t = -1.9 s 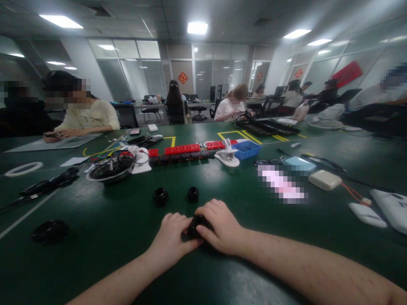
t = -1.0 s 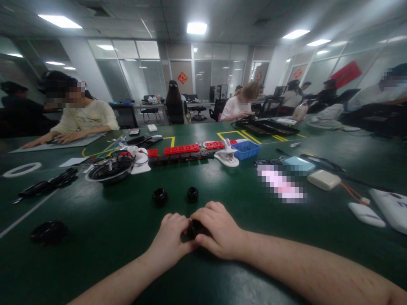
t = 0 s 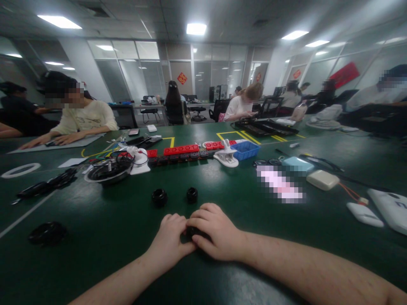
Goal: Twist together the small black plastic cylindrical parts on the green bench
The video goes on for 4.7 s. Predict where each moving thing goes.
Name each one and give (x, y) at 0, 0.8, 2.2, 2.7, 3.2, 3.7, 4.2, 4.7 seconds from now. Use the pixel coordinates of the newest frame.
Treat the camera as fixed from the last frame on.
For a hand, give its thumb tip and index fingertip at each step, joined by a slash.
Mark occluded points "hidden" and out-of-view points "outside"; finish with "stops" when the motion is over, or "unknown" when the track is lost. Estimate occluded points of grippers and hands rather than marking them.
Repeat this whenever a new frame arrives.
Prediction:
right hand: (195, 239)/(186, 228) (196, 236)/(189, 223) (193, 253)/(186, 240) (196, 259)/(193, 251) (200, 250)/(197, 249) (200, 227)/(195, 221) (197, 229)/(193, 216) (195, 236)/(190, 220)

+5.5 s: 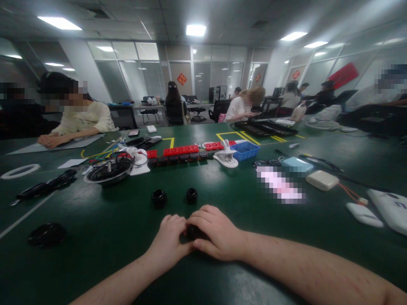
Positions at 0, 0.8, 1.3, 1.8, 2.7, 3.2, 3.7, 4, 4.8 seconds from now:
left hand: (197, 239)/(188, 238) (198, 239)/(192, 235) (201, 239)/(191, 240) (200, 240)/(189, 240) (189, 238)/(190, 241) (192, 235)/(191, 240) (199, 237)/(190, 239) (200, 238)/(190, 240) (200, 245)/(189, 241)
right hand: (192, 246)/(187, 229) (195, 241)/(184, 231) (195, 236)/(191, 221) (194, 237)/(190, 222) (193, 258)/(183, 245) (195, 261)/(185, 249) (200, 244)/(192, 226) (197, 243)/(193, 226) (195, 237)/(193, 223)

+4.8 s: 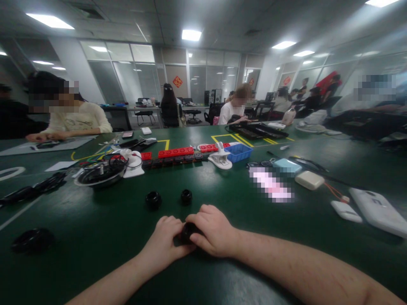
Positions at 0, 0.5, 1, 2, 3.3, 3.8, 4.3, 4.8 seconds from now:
right hand: (189, 237)/(187, 224) (189, 233)/(188, 224) (188, 247)/(180, 234) (192, 237)/(186, 230) (192, 254)/(185, 249) (192, 236)/(187, 225) (189, 239)/(187, 226) (187, 249)/(182, 232)

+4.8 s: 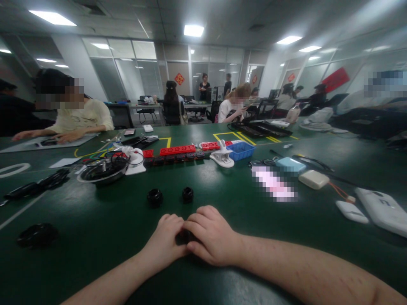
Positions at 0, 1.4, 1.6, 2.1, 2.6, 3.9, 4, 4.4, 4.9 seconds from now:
right hand: (188, 246)/(183, 230) (201, 241)/(181, 227) (200, 239)/(183, 232) (187, 234)/(179, 227) (184, 236)/(185, 231) (183, 264)/(187, 264) (183, 262)/(192, 266) (192, 232)/(199, 243) (194, 227)/(204, 235)

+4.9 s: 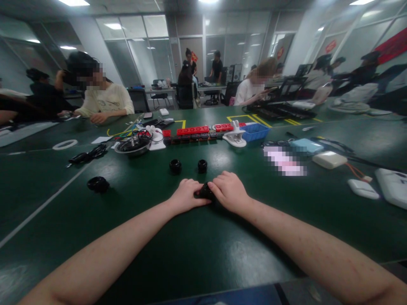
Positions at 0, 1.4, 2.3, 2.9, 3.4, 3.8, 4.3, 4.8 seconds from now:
left hand: (211, 202)/(201, 197) (207, 199)/(200, 196) (205, 199)/(199, 197) (203, 198)/(202, 195) (203, 198)/(201, 196) (203, 198)/(202, 196) (204, 198)/(201, 197) (211, 201)/(201, 197)
right hand: (209, 183)/(216, 191) (203, 193)/(204, 187) (204, 198)/(200, 187) (205, 199)/(198, 190) (206, 198)/(199, 191) (205, 197)/(203, 196) (207, 197)/(205, 198) (209, 186)/(212, 190)

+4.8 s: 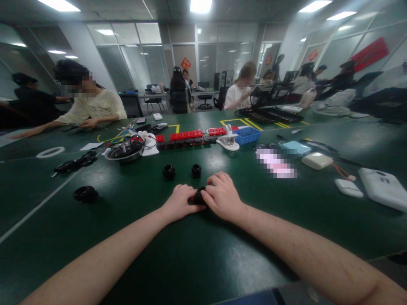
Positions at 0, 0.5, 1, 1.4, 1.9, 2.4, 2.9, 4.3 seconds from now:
right hand: (202, 192)/(205, 195) (196, 200)/(209, 191) (194, 205)/(203, 192) (194, 203)/(196, 192) (199, 200)/(192, 195) (202, 199)/(191, 195) (201, 197)/(196, 191) (195, 207)/(190, 209)

